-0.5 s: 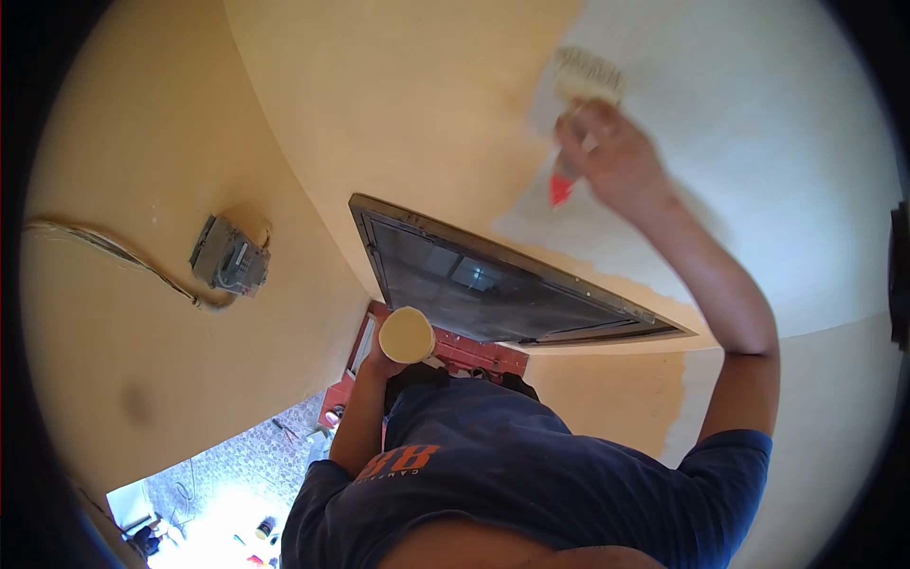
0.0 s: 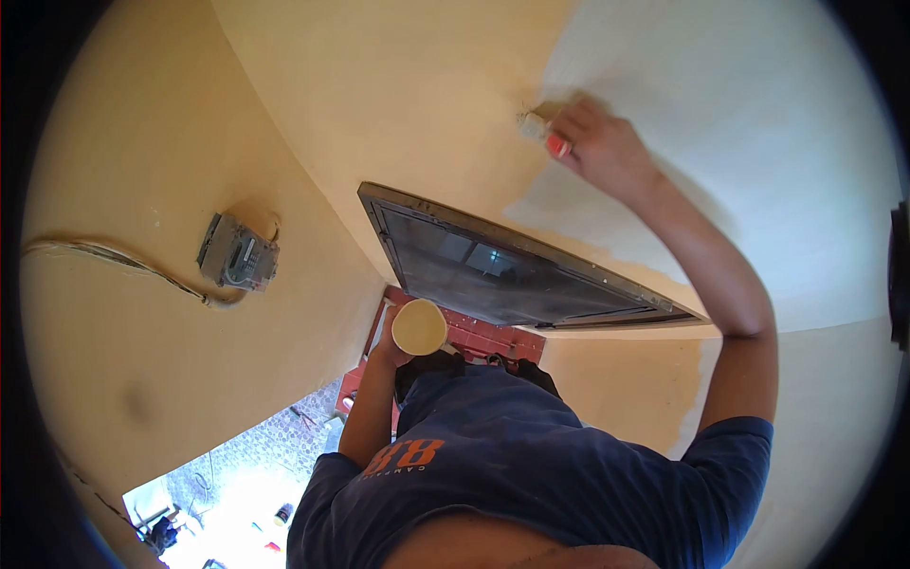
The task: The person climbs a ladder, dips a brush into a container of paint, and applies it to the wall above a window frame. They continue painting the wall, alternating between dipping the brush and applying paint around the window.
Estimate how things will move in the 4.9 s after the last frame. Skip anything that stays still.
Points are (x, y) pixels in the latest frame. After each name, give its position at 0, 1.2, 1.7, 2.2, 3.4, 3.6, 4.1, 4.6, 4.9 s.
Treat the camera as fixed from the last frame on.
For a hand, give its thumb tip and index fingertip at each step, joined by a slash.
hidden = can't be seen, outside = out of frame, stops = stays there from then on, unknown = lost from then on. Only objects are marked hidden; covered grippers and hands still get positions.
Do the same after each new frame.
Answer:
paintbrush with red-tipped handle: (545, 134) (545, 171) (584, 102) (528, 165) (509, 211) (526, 165) (554, 170) hidden hidden
white paint mug: (419, 327) (427, 324) (420, 328) (416, 341) (412, 332) (417, 336) (424, 327) (432, 311) (441, 306)
left hand: (399, 304)/(429, 307) (404, 298)/(437, 302) (396, 301)/(430, 306) (394, 312)/(428, 318) (397, 308)/(427, 314) (397, 308)/(427, 315) (396, 302)/(435, 304) (412, 294)/(443, 295) (405, 264)/(437, 266)
right hand: (560, 150)/(555, 134) (545, 200)/(540, 187) (586, 140)/(577, 117) (531, 193)/(526, 180) (507, 232)/(504, 220) (533, 189)/(525, 175) (559, 195)/(549, 177) unknown

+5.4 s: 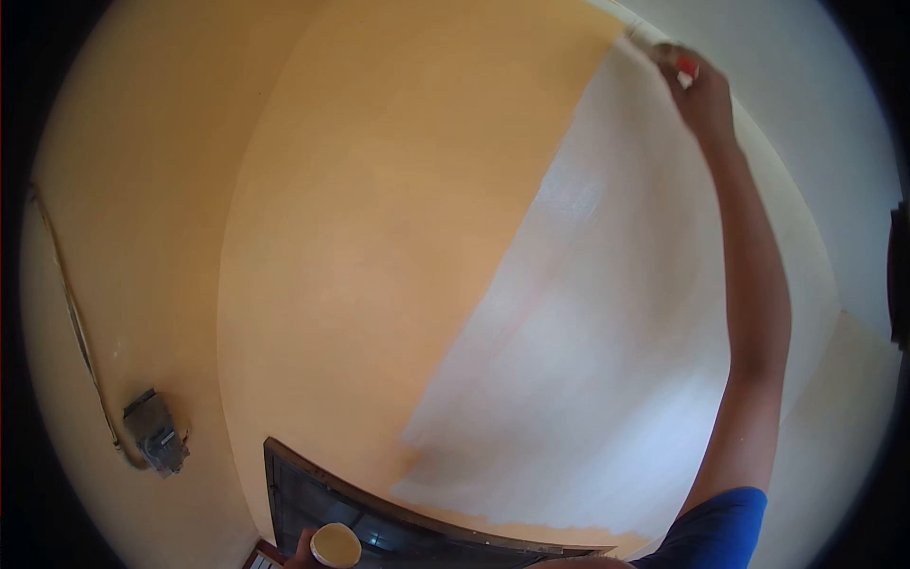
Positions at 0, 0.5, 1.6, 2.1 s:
paintbrush with red-tipped handle: (663, 55) (536, 319) (399, 548) (404, 549)
white paint mug: (336, 546) (336, 544) (361, 560) (370, 565)
left hand: (319, 499)/(346, 503) (316, 512)/(342, 518) (344, 540)/(365, 549) (352, 541)/(372, 553)
right hand: (661, 69)/(662, 52) (544, 336)/(533, 321) (392, 550)/(394, 546) (389, 552)/(396, 553)

